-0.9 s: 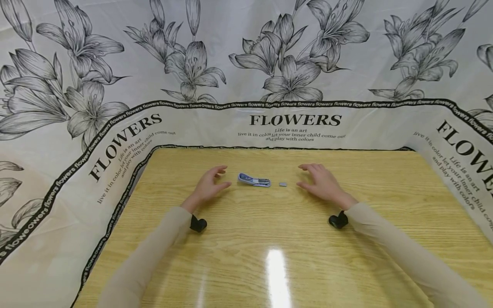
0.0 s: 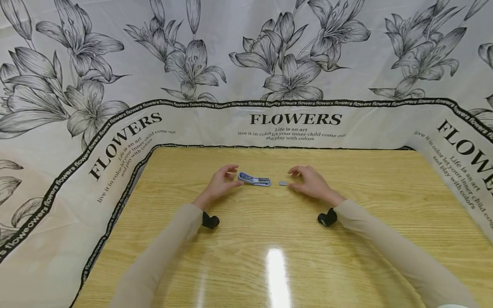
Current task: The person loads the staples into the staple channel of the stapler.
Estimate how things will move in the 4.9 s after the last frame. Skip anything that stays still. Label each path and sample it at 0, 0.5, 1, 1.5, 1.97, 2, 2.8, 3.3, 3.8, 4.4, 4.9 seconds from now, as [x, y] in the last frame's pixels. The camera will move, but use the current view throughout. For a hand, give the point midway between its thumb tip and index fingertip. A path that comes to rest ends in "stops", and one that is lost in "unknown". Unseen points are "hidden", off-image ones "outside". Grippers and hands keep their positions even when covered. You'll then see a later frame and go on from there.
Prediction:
strip of silver staples: [283, 183] [283, 183] [282, 183] [282, 183] [282, 183] [282, 183] [278, 182] [272, 179] [267, 178] [263, 179] [262, 181]
right hand: [295, 179] [291, 182] [290, 183] [289, 183] [288, 183] [288, 183] [284, 181] [279, 179] [274, 178] [270, 179] [269, 180]

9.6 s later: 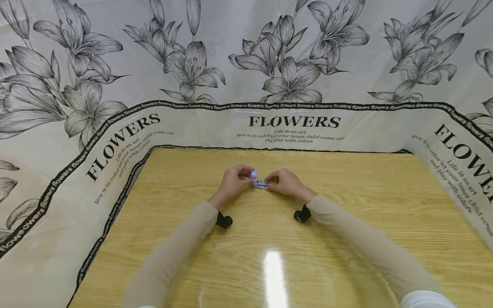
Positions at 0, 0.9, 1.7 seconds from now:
left hand: [262, 175] [270, 180] [271, 181]

